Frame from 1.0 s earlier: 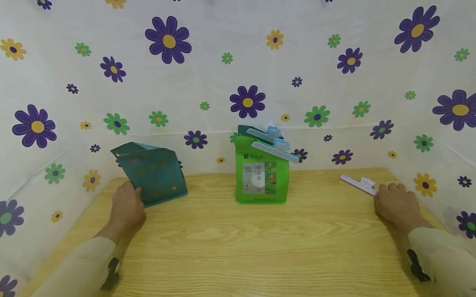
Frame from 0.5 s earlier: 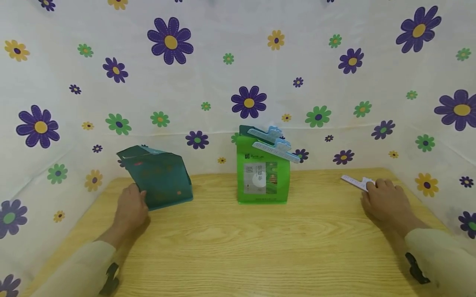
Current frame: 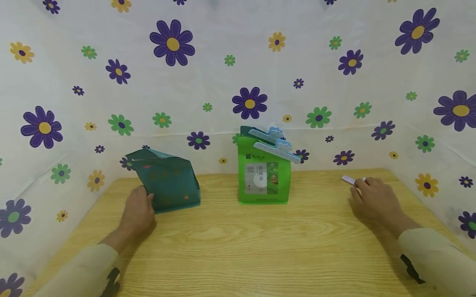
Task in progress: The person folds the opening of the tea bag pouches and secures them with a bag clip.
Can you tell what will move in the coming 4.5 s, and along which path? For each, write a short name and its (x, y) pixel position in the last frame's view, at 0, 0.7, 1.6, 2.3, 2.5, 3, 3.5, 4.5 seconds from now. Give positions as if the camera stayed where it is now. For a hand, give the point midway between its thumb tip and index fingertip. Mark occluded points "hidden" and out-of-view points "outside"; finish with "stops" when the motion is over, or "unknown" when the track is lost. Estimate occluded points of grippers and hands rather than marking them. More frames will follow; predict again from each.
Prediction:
dark teal tea pouch: (167, 181) (180, 186) (189, 190) (196, 192) (197, 193) (203, 194) (209, 196) (223, 199)
left hand: (148, 192) (158, 195) (167, 196) (173, 196) (174, 196) (179, 197) (185, 197) (196, 199)
right hand: (340, 186) (328, 184) (310, 186) (297, 189) (294, 190) (288, 192) (281, 195) (263, 201)

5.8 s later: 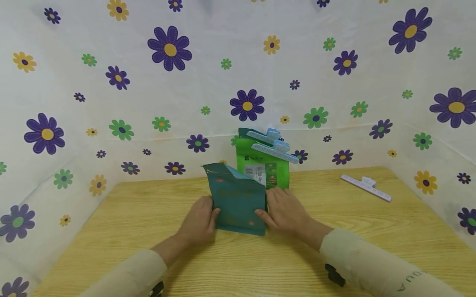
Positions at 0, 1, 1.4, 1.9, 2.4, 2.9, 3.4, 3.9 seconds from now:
dark teal tea pouch: (238, 200) (261, 197) (266, 196) stops
left hand: (211, 203) (232, 206) (236, 203) (230, 167) (253, 161) (256, 165) stops
right hand: (253, 200) (273, 196) (278, 194) (281, 171) (276, 173) (275, 178) (276, 178) (301, 168)

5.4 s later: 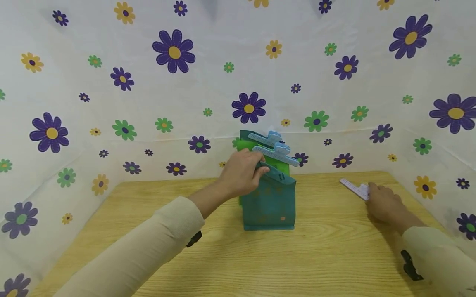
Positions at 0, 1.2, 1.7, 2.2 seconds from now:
lavender bag clip: (364, 192) (334, 177) (321, 180) (302, 182)
right hand: (354, 189) (324, 173) (313, 174) (297, 174)

